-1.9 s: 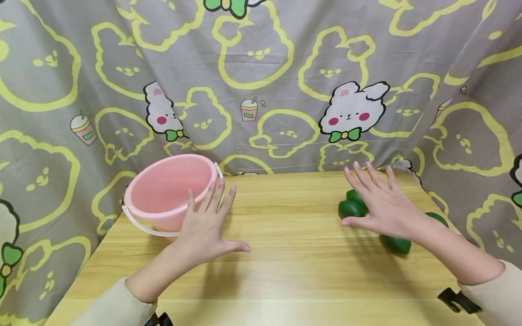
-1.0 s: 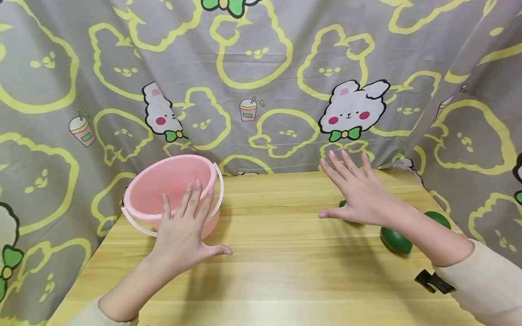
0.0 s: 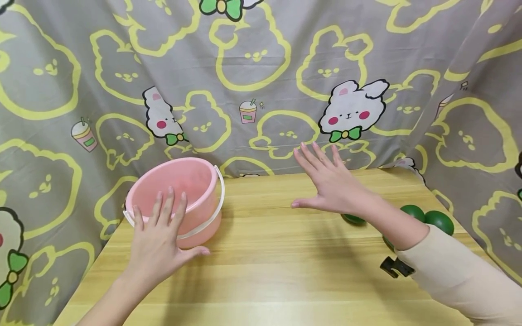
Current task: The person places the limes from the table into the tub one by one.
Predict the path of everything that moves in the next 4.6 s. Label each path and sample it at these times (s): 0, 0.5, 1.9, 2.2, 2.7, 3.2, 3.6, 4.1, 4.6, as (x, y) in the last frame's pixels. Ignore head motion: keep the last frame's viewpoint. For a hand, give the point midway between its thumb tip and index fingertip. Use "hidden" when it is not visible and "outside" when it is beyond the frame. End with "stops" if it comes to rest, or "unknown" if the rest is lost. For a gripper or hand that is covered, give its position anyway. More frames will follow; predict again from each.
left hand: (196, 223) (186, 226) (158, 227) (152, 226) (150, 220) (147, 220) (146, 219) (145, 219) (154, 226)
right hand: (294, 178) (276, 174) (235, 182) (224, 187) (215, 186) (212, 189) (213, 187) (211, 191) (221, 199)

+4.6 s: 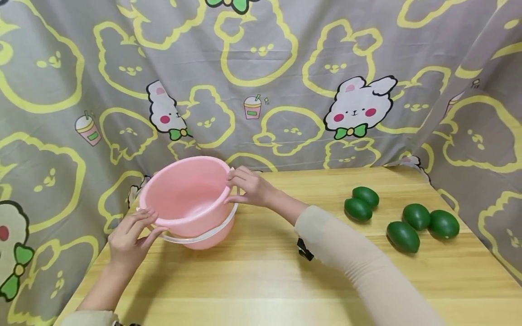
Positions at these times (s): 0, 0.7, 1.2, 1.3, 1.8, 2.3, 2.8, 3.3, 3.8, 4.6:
pink plastic bucket with white handle: (189, 200) (201, 201) (211, 201) (213, 201) (226, 200) (241, 200) (249, 201) (262, 203) (277, 207) (295, 211)
left hand: (159, 222) (171, 225) (178, 225) (180, 225) (194, 222) (210, 218) (217, 219) (228, 220) (242, 222) (258, 227)
right hand: (226, 196) (239, 199) (248, 200) (251, 200) (265, 201) (280, 202) (289, 206) (302, 209) (319, 217) (340, 229)

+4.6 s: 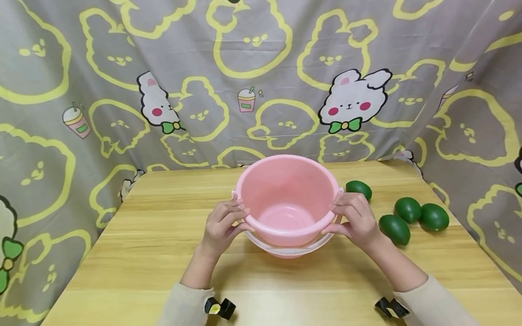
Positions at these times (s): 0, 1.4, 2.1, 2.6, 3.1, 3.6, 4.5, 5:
left hand: (250, 221) (260, 226) stops
right hand: (332, 223) (342, 224) (360, 218) (376, 212) (381, 204) (389, 203) (386, 210) (387, 223)

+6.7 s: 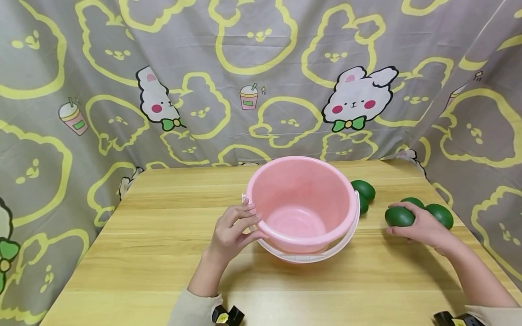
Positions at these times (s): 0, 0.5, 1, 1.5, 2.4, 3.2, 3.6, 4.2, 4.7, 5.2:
green lime: (400, 216) (401, 210) (397, 200) (393, 185) (350, 179) (322, 191) (318, 193) (321, 228) stops
right hand: (392, 218) (391, 210) (388, 200) (381, 186) (337, 182) (311, 197) (308, 196) (321, 173) (335, 161) (353, 156)

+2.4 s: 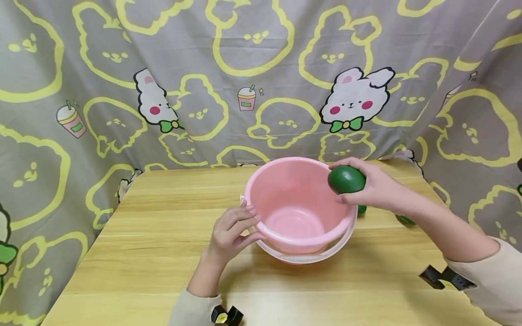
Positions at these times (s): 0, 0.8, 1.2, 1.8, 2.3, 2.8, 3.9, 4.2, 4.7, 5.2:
green lime: (347, 180) (319, 192) (316, 194) (318, 228) stops
right hand: (335, 183) (309, 198) (306, 197) (318, 174) (332, 162) (350, 157) (371, 152) (373, 153) (372, 155) (367, 162)

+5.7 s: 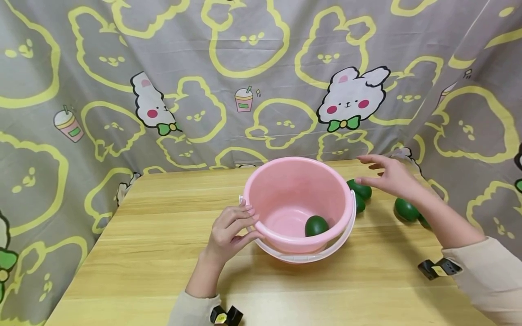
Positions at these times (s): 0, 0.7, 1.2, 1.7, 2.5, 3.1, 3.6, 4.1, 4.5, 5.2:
right hand: (359, 169) (355, 178) (354, 182) (354, 187) (348, 195) (348, 202) (347, 201) (342, 213) (347, 214) (355, 213)

